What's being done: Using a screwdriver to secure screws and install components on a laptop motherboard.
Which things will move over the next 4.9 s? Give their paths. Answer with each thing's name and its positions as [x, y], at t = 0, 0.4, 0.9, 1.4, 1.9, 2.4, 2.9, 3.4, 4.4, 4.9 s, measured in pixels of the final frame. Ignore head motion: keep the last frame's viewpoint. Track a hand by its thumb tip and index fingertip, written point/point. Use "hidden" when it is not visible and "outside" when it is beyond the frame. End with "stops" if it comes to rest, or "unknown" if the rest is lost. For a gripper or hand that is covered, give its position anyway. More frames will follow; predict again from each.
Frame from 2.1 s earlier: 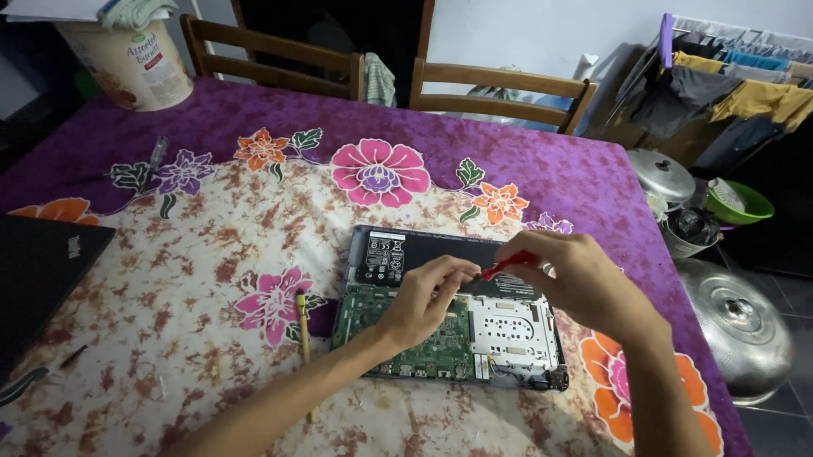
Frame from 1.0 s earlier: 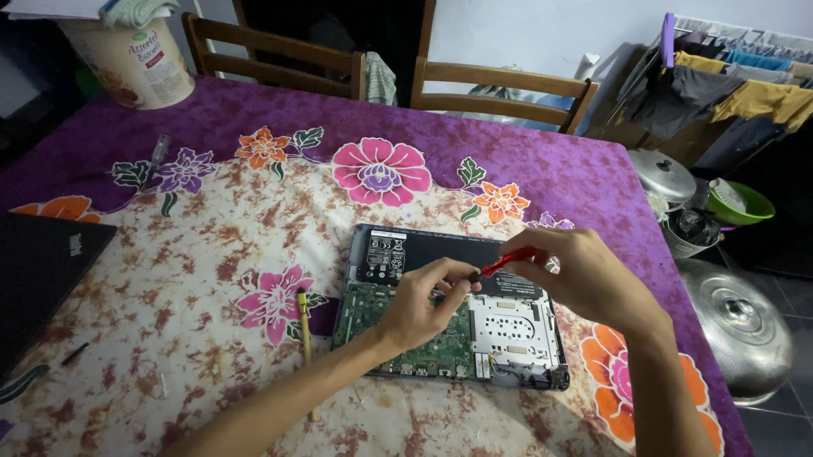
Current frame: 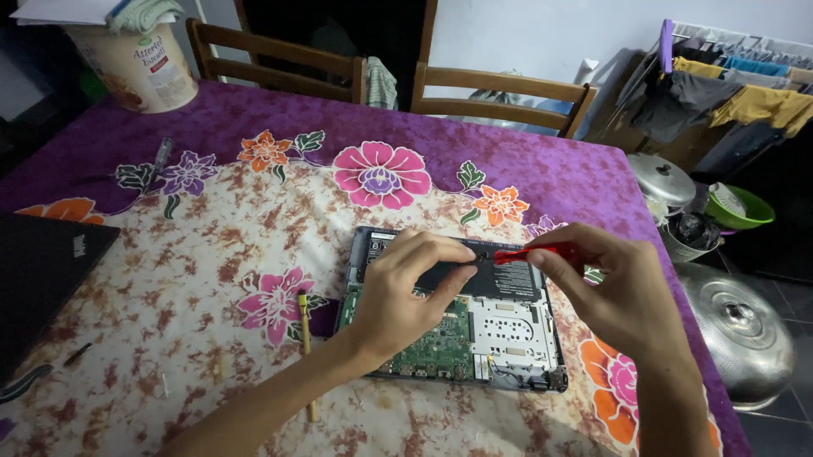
red-handled screwdriver: [521, 255] [513, 254] [513, 262] [510, 270] [508, 279] [532, 252] [545, 278] [530, 275] [386, 270] [376, 268]
left hand: [475, 270]/[470, 260] [473, 261]/[459, 265] [473, 267]/[465, 264] [472, 270]/[464, 265] [461, 260]/[465, 265] [458, 259]/[458, 257] [459, 255]/[452, 252] [459, 256]/[451, 255] [365, 289]/[361, 272] [375, 286]/[367, 273]
right hand: [530, 258]/[531, 255] [526, 255]/[527, 257] [521, 277]/[532, 266] [515, 282]/[532, 281] [504, 292]/[524, 293] [526, 264]/[552, 267] [544, 297]/[560, 285] [531, 288]/[547, 283] [393, 268]/[390, 262] [381, 267]/[379, 261]

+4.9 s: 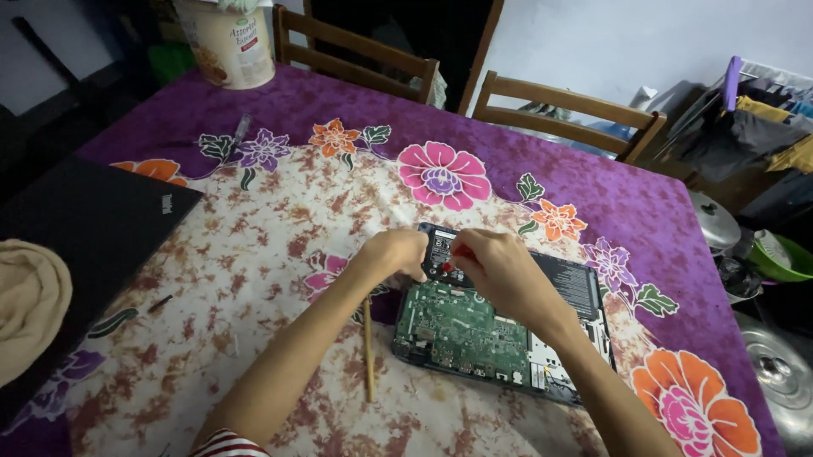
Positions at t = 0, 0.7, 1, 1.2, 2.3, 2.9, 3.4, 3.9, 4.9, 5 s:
red-handled screwdriver: [451, 264] [440, 261] [432, 259] [429, 263] [445, 248] [445, 254] [446, 253] [452, 254] stops
left hand: [425, 283]/[417, 269] [423, 281]/[416, 264] [426, 282]/[419, 255] [426, 281]/[418, 257] [444, 261]/[445, 264] [450, 260]/[452, 260] [444, 258]/[448, 261] [453, 266]/[447, 263] stops
right hand: [456, 264]/[454, 258] [436, 255]/[455, 255] [424, 244]/[453, 255] [424, 243]/[449, 262] [446, 256]/[445, 246] [450, 255]/[449, 250] [450, 256]/[453, 251] [450, 260]/[459, 250] [448, 261]/[464, 253] [441, 263]/[451, 248]

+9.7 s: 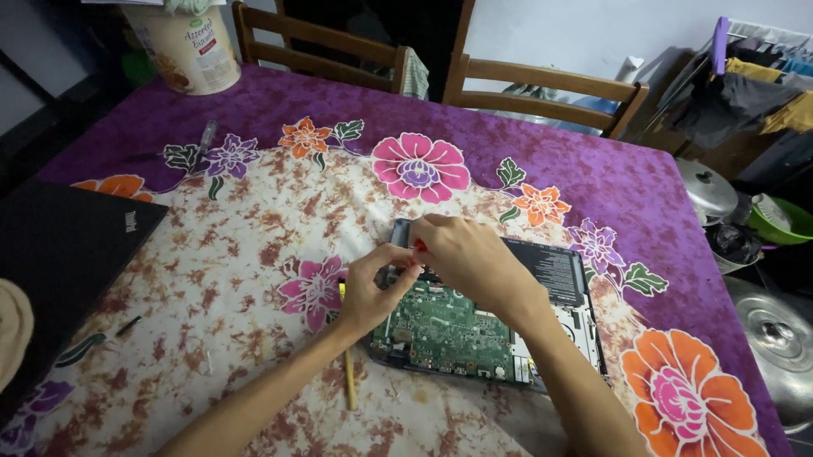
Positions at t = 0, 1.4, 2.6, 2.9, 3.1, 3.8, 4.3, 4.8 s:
red-handled screwdriver: [417, 254] [416, 252] [418, 254] [416, 254] [415, 256] [437, 255] [521, 317] [513, 324]
left hand: [423, 267]/[422, 262] [420, 263]/[420, 258] [417, 267]/[421, 265] [417, 265]/[422, 260] [419, 265]/[423, 260] [403, 256]/[424, 254] [456, 298]/[473, 296] [478, 335]/[476, 318]
right hand: [418, 259]/[422, 249] [415, 261]/[422, 253] [408, 264]/[430, 259] [408, 262]/[426, 257] [410, 267]/[415, 254] [436, 267]/[437, 255] [517, 332]/[513, 312] [516, 333]/[509, 317]

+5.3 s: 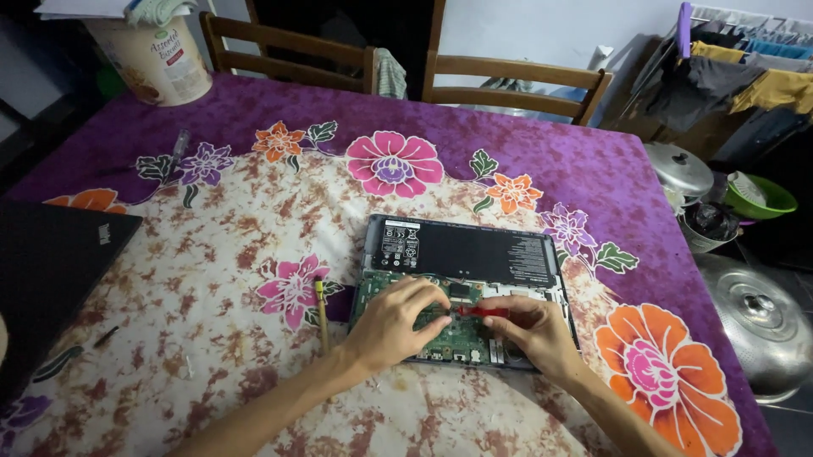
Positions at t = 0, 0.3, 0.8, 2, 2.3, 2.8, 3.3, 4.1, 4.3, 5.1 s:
left hand: [448, 319]/[445, 306] [447, 319]/[449, 306] [446, 314]/[448, 306] [438, 317]/[443, 312] [440, 305]/[440, 308] [426, 287]/[426, 290] stops
right hand: [486, 323]/[479, 305] [485, 323]/[478, 307] [485, 324]/[478, 307] [482, 329]/[474, 310] [483, 324]/[475, 309] [495, 310]/[491, 295] stops

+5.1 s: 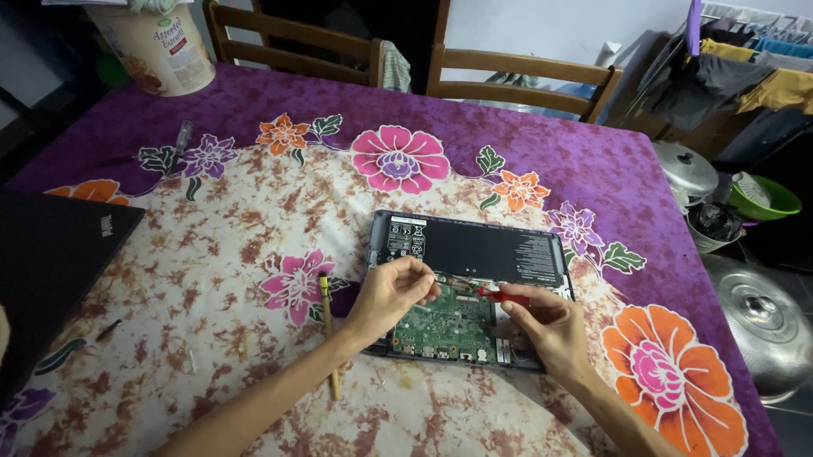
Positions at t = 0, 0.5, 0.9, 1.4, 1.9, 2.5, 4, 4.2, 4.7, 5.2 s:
red-handled screwdriver: [499, 296] [521, 294] [534, 302] [513, 304] [511, 304] [496, 313] stops
left hand: [434, 285]/[434, 283] [436, 284]/[444, 277] [460, 334]/[471, 314] [462, 336]/[463, 326] [462, 334]/[454, 333] [464, 335]/[459, 331] stops
right hand: [504, 307]/[499, 290] [522, 305]/[520, 283] [533, 304]/[531, 297] [512, 307]/[510, 299] [508, 306]/[503, 296] [490, 296]/[504, 306] [499, 302]/[508, 307] [490, 296]/[509, 307] [484, 294]/[510, 299] [483, 310]/[520, 309]

